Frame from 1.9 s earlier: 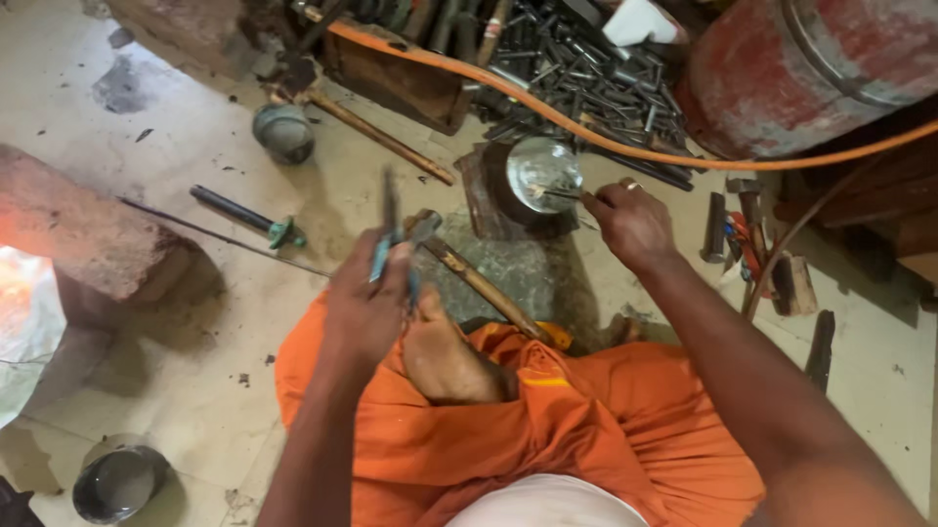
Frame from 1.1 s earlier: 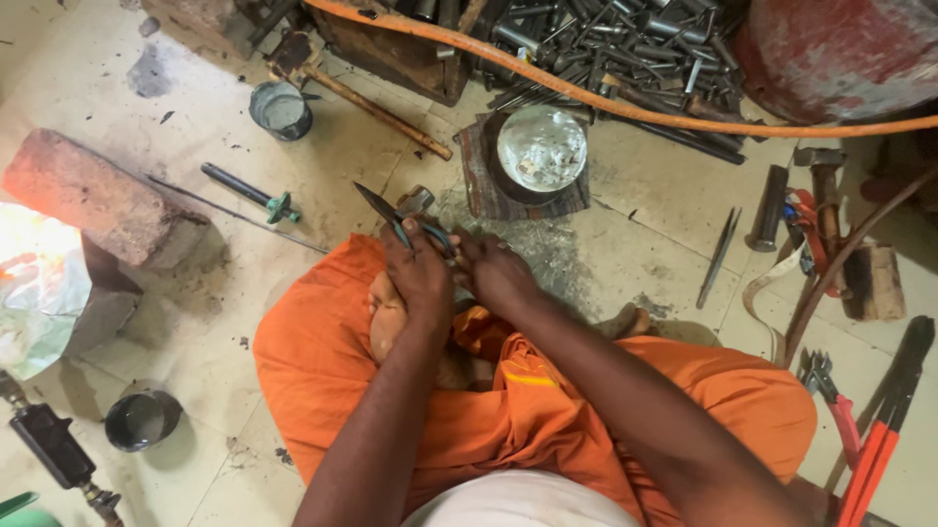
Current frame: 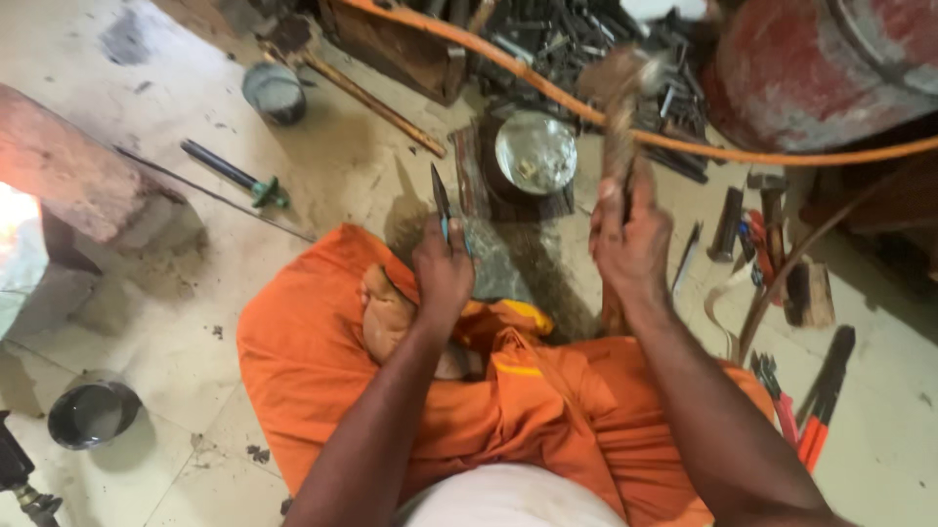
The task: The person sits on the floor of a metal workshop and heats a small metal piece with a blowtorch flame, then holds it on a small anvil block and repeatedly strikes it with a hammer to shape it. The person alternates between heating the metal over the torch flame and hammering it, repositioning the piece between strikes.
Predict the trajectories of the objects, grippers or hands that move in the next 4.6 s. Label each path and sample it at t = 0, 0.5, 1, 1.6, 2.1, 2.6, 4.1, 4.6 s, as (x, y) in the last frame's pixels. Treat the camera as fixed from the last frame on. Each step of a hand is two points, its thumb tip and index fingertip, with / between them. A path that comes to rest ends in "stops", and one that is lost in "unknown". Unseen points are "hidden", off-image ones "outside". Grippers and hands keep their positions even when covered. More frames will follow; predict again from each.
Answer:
wooden-handled steel hammer: (617, 154) (633, 149) (666, 130) (620, 169) (615, 177) (575, 218) (583, 221) (593, 260)
blue-handled pliers: (444, 214) (443, 216) (443, 221) (443, 223) (441, 225) (439, 226) (445, 231) (479, 242)
left hand: (455, 222)/(454, 225) (454, 224)/(450, 229) (453, 230)/(450, 232) (453, 237)/(444, 234) (450, 237)/(443, 244) (449, 239)/(444, 237) (452, 246)/(445, 241) (483, 255)/(478, 256)
right hand: (607, 198)/(631, 162) (614, 202)/(634, 171) (638, 190)/(664, 154) (603, 203)/(619, 178) (596, 215)/(618, 173) (585, 232)/(599, 195) (576, 241)/(585, 207) (584, 249)/(568, 251)

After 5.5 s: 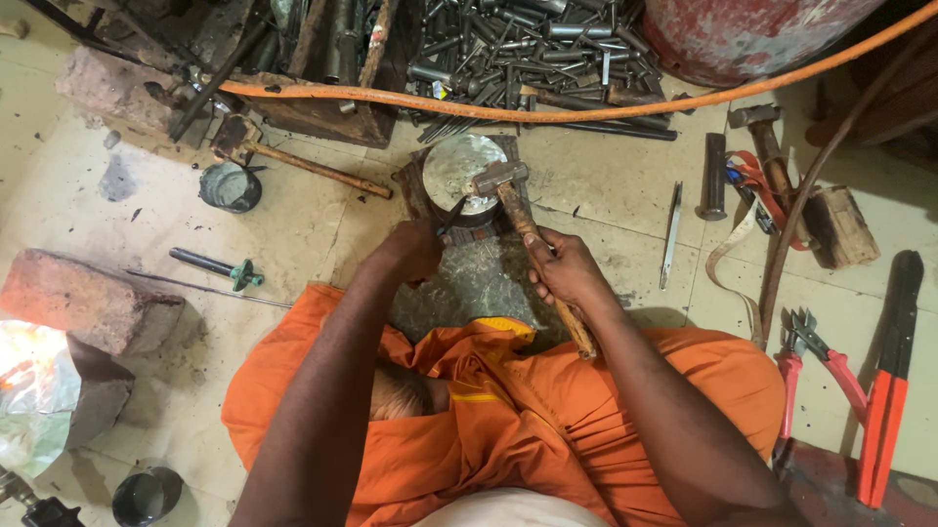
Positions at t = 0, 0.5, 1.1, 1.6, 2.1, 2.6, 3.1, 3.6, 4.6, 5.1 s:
wooden-handled steel hammer: (531, 242) (535, 242) (533, 241) (619, 138) (546, 160) (527, 177) (541, 185) (518, 196) (532, 204) (531, 201)
blue-handled pliers: (446, 224) (454, 230) (462, 231) (460, 245) (464, 225) (465, 201) stops
small silver metal piece: (469, 189) (472, 197) (479, 201) (460, 211) (453, 193) (452, 175) stops
left hand: (440, 262)/(434, 255) (458, 245)/(450, 248) (466, 245)/(457, 260) (468, 264)/(462, 267) (456, 247)/(462, 249) (458, 214)/(464, 218) stops
right hand: (526, 236)/(516, 239) (527, 236)/(518, 233) (528, 237)/(520, 236) (578, 189)/(580, 160) (538, 206)/(546, 206) (527, 211)/(530, 207) (542, 222)/(550, 210) (522, 228)/(528, 211) (541, 250)/(547, 217) (539, 250)/(545, 225)

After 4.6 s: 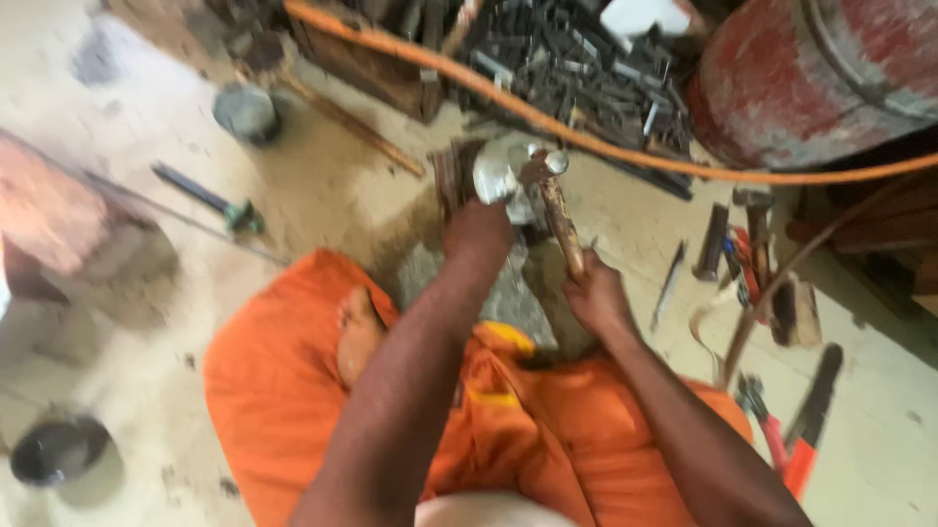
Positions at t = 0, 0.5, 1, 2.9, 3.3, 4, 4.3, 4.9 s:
wooden-handled steel hammer: (564, 227) (566, 225) (563, 223) (590, 204) (886, 174) (575, 212) (891, 170) (575, 203)
right hand: (561, 273)/(574, 243) (562, 272)/(572, 250) (557, 266)/(570, 249) (594, 248)/(607, 224) (704, 220)/(723, 186) (580, 260)/(591, 237) (699, 207)/(729, 183) (618, 213)/(621, 216)

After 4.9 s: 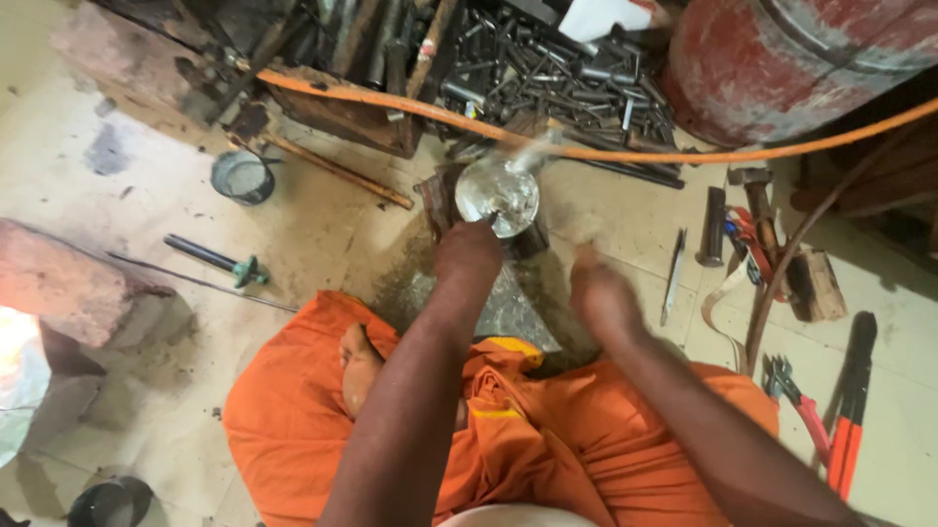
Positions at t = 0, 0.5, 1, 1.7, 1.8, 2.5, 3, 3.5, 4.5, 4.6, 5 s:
wooden-handled steel hammer: (561, 217) (547, 234) (547, 239) (705, 138) (877, 121) (563, 251) (563, 245) (566, 247) (607, 246) (595, 259) (564, 245)
blue-handled pliers: (488, 221) (488, 218) (488, 219) (484, 218) (484, 219) (487, 216) (488, 217) (486, 216) (473, 208) (472, 203) (440, 225)
left hand: (480, 241)/(478, 243) (480, 236)/(478, 239) (480, 236)/(478, 240) (483, 237)/(478, 237) (483, 237)/(478, 237) (482, 235)/(476, 237) (481, 234)/(478, 236) (479, 234)/(476, 239) (456, 212)/(448, 210) (451, 199)/(445, 201) (451, 243)/(440, 257)
right hand: (604, 221)/(609, 223) (581, 245)/(591, 231) (590, 260)/(595, 226) (663, 198)/(675, 195) (718, 186)/(742, 176) (596, 267)/(607, 247) (601, 258)/(605, 236) (587, 258)/(607, 255) (584, 299)/(586, 289) (578, 306)/(579, 295) (555, 292)/(557, 287)

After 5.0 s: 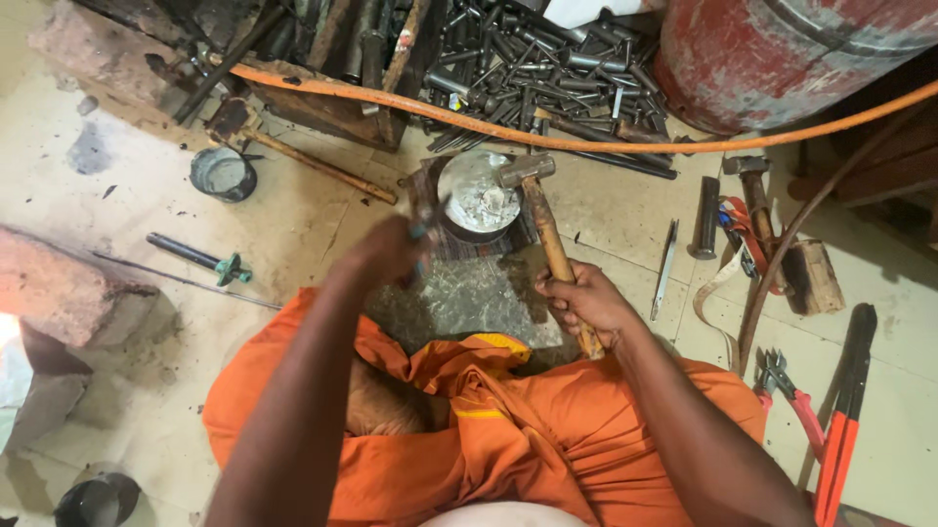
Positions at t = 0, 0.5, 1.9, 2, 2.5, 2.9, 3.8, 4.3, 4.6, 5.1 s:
wooden-handled steel hammer: (551, 242) (550, 255) (533, 248) (537, 232) (578, 228) (824, 152) (867, 82) (827, 88) (561, 237) (558, 241)
blue-handled pliers: (427, 221) (477, 261) (473, 218) stops
left hand: (437, 239)/(427, 253) (488, 260)/(483, 268) (471, 247)/(463, 245) (480, 246)/(467, 239) (475, 225)/(475, 226) (468, 234)/(469, 237) stops
right hand: (542, 289)/(544, 284) (539, 296)/(541, 294) (550, 285)/(557, 275) (553, 284)/(552, 271) (583, 274)/(582, 254) (646, 207)/(665, 172) (724, 180)/(748, 140) (734, 191)/(729, 173) (565, 277)/(573, 259) (572, 273)/(582, 244)

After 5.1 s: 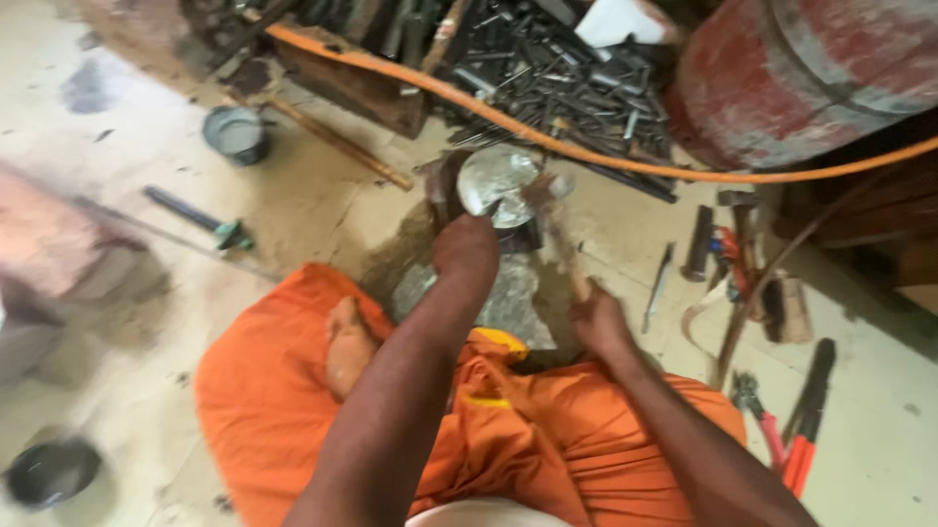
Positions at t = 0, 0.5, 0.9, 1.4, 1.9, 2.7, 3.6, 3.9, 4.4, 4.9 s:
wooden-handled steel hammer: (567, 249) (567, 257) (903, 169) (797, 222) (798, 226) (567, 244) (529, 257) (530, 257) (552, 252) hidden
blue-handled pliers: (488, 212) (486, 211) (484, 211) (484, 212) (483, 212) (480, 215) (471, 251) (474, 241) (470, 241) (413, 231)
small silver metal piece: (504, 199) (504, 200) (506, 199) (504, 201) (504, 200) (494, 208) hidden hidden (491, 206) (438, 168)
left hand: (480, 233)/(479, 237) (474, 232)/(473, 236) (472, 235)/(471, 239) (473, 237)/(472, 239) (473, 237)/(472, 241) (468, 234)/(466, 238) (470, 280)/(466, 276) (455, 282)/(454, 280) (474, 259)/(459, 280) (420, 252)/(411, 249)
right hand: (578, 281)/(590, 254) (592, 280)/(609, 244) (728, 207)/(772, 175) (753, 203)/(796, 174) (794, 204)/(816, 174) (579, 306)/(590, 289) (543, 318)/(555, 302) (542, 318)/(555, 301) (540, 310)/(547, 307) outside

